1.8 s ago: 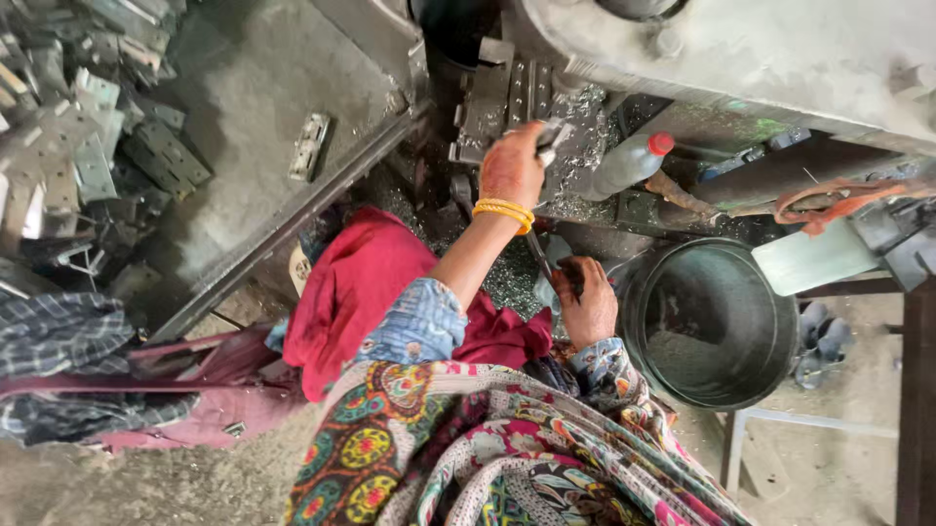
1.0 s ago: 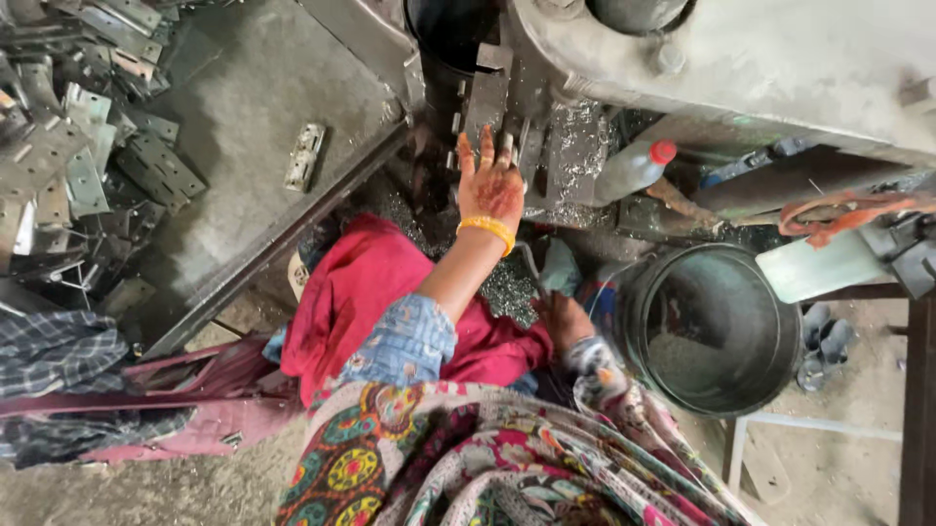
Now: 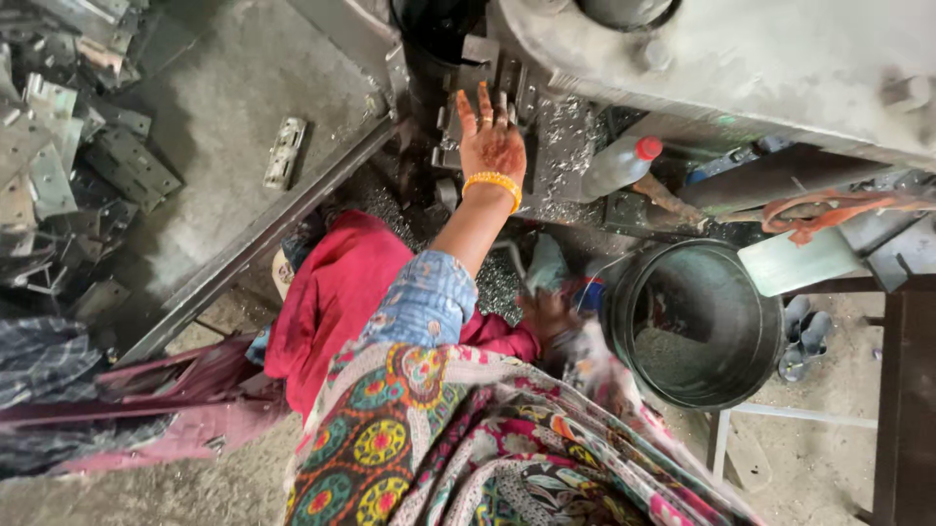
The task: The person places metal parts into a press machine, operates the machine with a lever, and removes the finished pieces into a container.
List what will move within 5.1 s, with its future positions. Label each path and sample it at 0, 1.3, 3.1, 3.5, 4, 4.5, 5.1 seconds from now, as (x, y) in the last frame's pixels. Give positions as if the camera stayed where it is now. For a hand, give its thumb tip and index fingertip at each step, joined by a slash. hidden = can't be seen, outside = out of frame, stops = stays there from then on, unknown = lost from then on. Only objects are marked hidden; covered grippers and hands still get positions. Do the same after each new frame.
bent metal press lever: (519, 266) (526, 261) (530, 258) (508, 247) (548, 263) (548, 263) (533, 264)
folded steel hinge: (285, 152) (285, 152) (285, 152) (220, 114) (443, 193) (515, 144) (517, 127)
left hand: (508, 136)/(512, 104) (516, 163)/(503, 128) (471, 123)/(474, 108) (267, 133)/(256, 107) (460, 207)/(455, 178) (516, 168)/(516, 138) (517, 166)/(509, 142)
right hand: (525, 297)/(540, 298) (524, 284)/(535, 284) (531, 289)/(551, 278) (533, 269)/(548, 251) (468, 232)/(483, 188) (554, 245)/(576, 219) (528, 287)/(547, 285)

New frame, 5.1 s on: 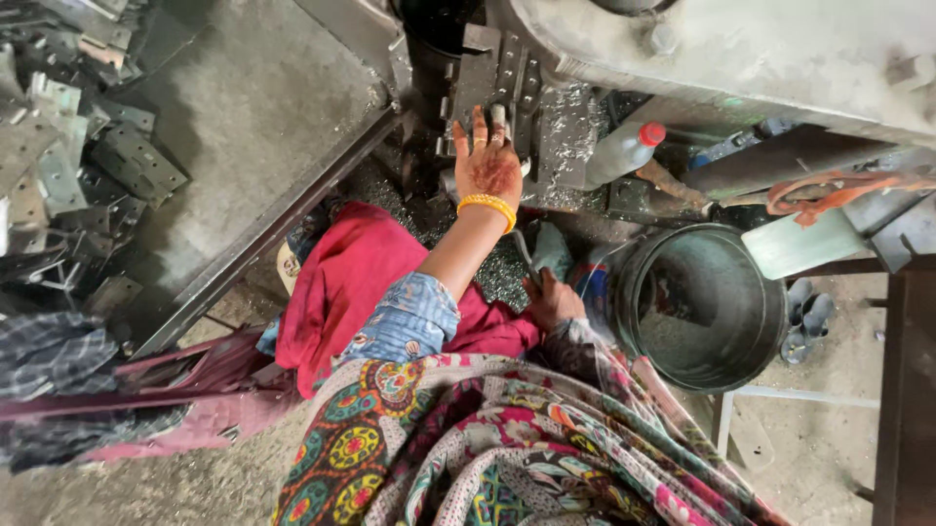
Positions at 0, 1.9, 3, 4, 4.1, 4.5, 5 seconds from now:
bent metal press lever: (526, 257) (519, 255) (559, 209) (538, 241) (535, 240) (525, 248) (532, 242)
folded steel hinge: (502, 120) (500, 106) (488, 132) (512, 138) (515, 133) (508, 117) (508, 118)
left hand: (507, 159)/(498, 136) (499, 141)/(499, 115) (481, 172)/(483, 143) (506, 175)/(501, 153) (511, 176)/(506, 164) (513, 162)/(505, 140) (516, 166)/(505, 145)
right hand: (524, 280)/(543, 278) (524, 284)/(540, 283) (607, 280)/(635, 261) (544, 270)/(561, 253) (543, 271)/(559, 254) (527, 277)/(543, 275) (538, 275)/(552, 272)

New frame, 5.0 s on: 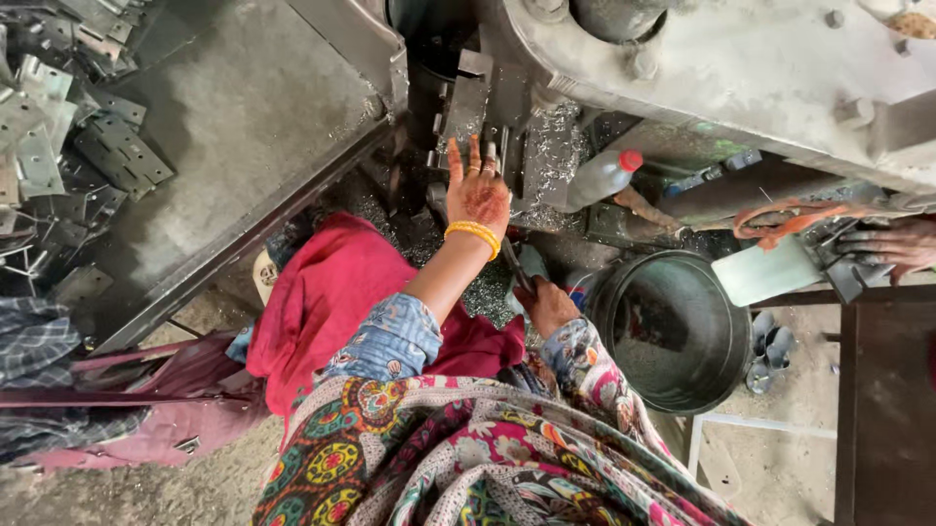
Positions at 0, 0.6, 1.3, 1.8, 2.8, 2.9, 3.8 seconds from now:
bent metal press lever: (515, 264) (514, 274) (508, 282) (523, 257) (525, 249) (521, 252) (523, 279)
folded steel hinge: (496, 145) (500, 135) (497, 114) (152, 111) hidden hidden hidden
steel hinge: hidden hidden hidden hidden (309, 140) (273, 126) (491, 164)
left hand: (502, 190)/(493, 169) (497, 165)/(499, 132) (507, 156)/(512, 134) (104, 160)/(113, 120) (279, 150)/(281, 145) (263, 151)/(264, 138) (509, 211)/(483, 167)
right hand: (519, 298)/(533, 295) (508, 304)/(525, 301) (504, 304)/(520, 305) (546, 276)/(559, 260) (539, 261)/(546, 252) (532, 274)/(541, 264) (522, 303)/(540, 281)

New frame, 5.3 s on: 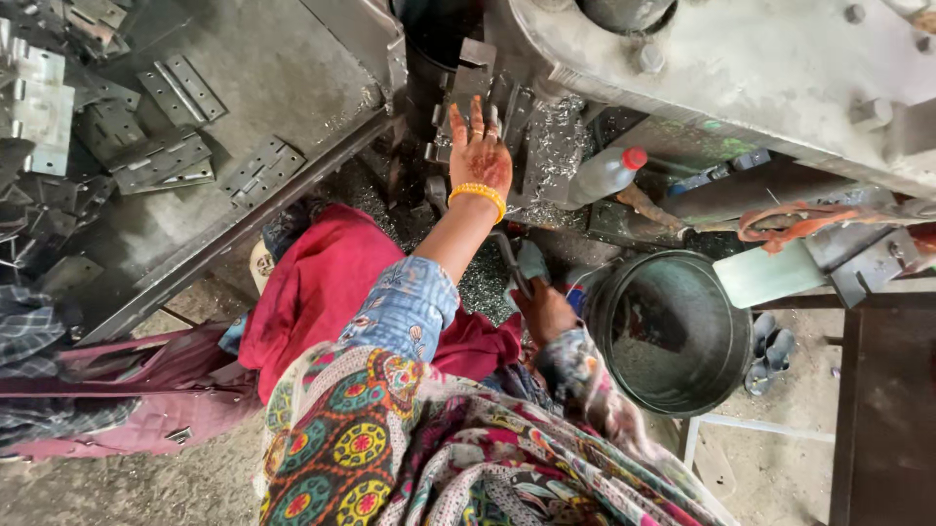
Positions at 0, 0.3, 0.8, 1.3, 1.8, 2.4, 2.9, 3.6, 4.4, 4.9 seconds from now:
bent metal press lever: (512, 264) (511, 270) (510, 267) (527, 244) (520, 255) (507, 266) (507, 271) (514, 265) (513, 254) (508, 247)
steel hinge: (497, 117) (497, 120) (497, 102) (504, 126) (490, 138) (497, 122) (499, 126) (501, 101) hidden hidden
steel hinge: (159, 161) (159, 161) (159, 161) (159, 161) (159, 161) (159, 161) (159, 161) (159, 161) (121, 185) (219, 119)
left hand: (489, 160)/(491, 137) (491, 158)/(493, 131) (491, 133)/(490, 101) (523, 159)/(523, 145) (491, 177)/(483, 150) (490, 162)/(488, 149) (483, 160)/(486, 129) (493, 135)/(494, 108) (139, 166)/(135, 160) (169, 138)/(179, 138)
right hand: (514, 302)/(530, 297) (511, 303)/(528, 300) (510, 298)/(529, 291) (533, 252)/(544, 244) (524, 288)/(541, 274) (503, 291)/(519, 291) (503, 298)/(518, 296) (510, 297)/(524, 301) (536, 263)/(545, 253) (527, 259)/(535, 257)

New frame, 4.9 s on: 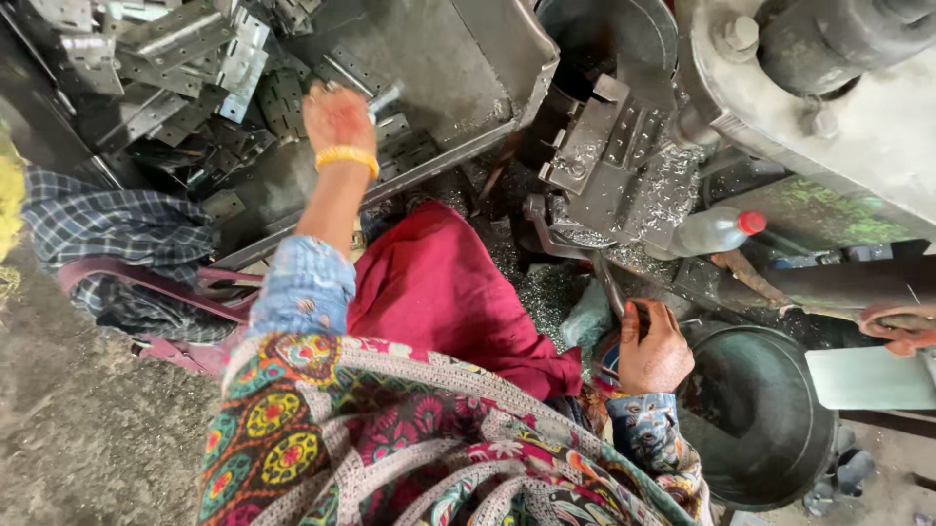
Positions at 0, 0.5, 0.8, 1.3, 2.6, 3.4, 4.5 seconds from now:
bent metal press lever: (611, 286) (612, 285) (620, 293) (617, 291) (578, 299) (583, 300) (629, 305)
steel hinge: (377, 101) (538, 47) (594, 45) (610, 201) (624, 169) (637, 150) (641, 196)
left hand: (323, 106)/(333, 109) (493, 53)/(489, 39) (532, 62)/(530, 53) (575, 219)/(578, 190) (598, 199)/(598, 181) (610, 179)/(616, 157) (619, 211)/(624, 189)
right hand: (629, 304)/(635, 304) (630, 309)/(637, 308) (632, 318)/(639, 319) (615, 308)/(637, 296) (571, 334)/(586, 341) (578, 331)/(592, 336) (622, 310)/(643, 299)

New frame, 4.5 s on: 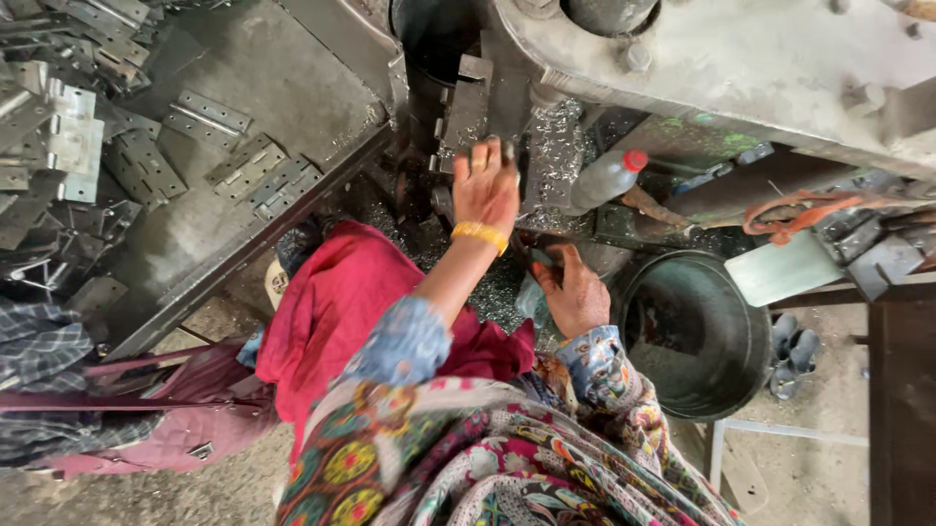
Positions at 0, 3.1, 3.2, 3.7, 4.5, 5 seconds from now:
bent metal press lever: (538, 256) (525, 260) (525, 260) (528, 240) (518, 268) (514, 275)
steel hinge: (244, 167) (244, 167) (244, 167) (250, 148) (492, 136) (487, 131)
left hand: (508, 170)/(507, 147) (241, 165)/(216, 149) (235, 180)/(185, 142) (237, 154)/(214, 133) (500, 173)/(492, 153) (491, 170)/(485, 143)
right hand: (536, 263)/(554, 245) (563, 258)/(571, 246) (566, 239)/(568, 231) (548, 226)/(562, 221) (519, 289)/(539, 282) (511, 298)/(528, 297)

